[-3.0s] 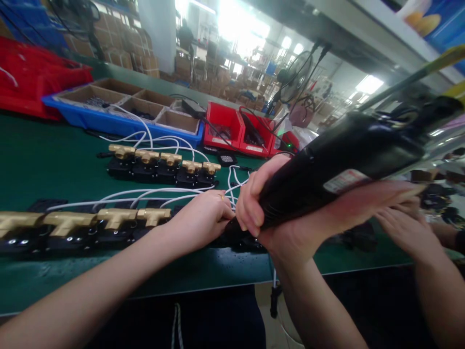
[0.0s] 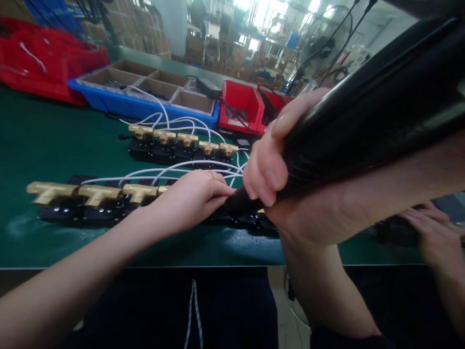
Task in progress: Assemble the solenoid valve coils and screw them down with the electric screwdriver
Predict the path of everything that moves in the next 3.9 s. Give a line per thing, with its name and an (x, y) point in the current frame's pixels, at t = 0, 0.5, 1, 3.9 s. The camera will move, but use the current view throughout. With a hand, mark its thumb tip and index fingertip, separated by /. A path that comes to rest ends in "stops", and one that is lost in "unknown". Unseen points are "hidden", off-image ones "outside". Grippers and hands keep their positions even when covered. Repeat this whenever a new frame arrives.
left hand: (226, 196)/(229, 209) (231, 194)/(232, 208) (227, 196)/(230, 211) (190, 195)/(189, 211)

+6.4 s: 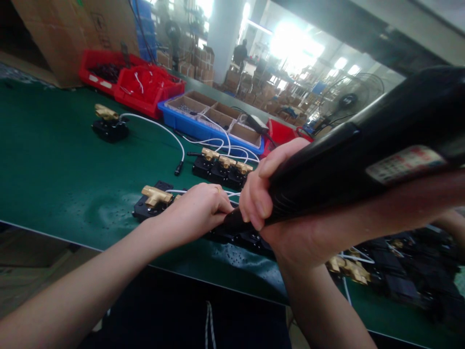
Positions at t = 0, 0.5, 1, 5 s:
left hand: (222, 213)/(221, 227) (219, 213)/(220, 227) (222, 212)/(220, 225) (180, 207)/(189, 205)

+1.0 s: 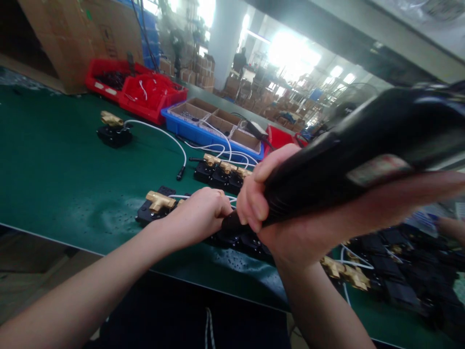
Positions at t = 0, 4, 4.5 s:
left hand: (225, 216)/(223, 229) (184, 211)/(193, 209) (190, 217)/(195, 218)

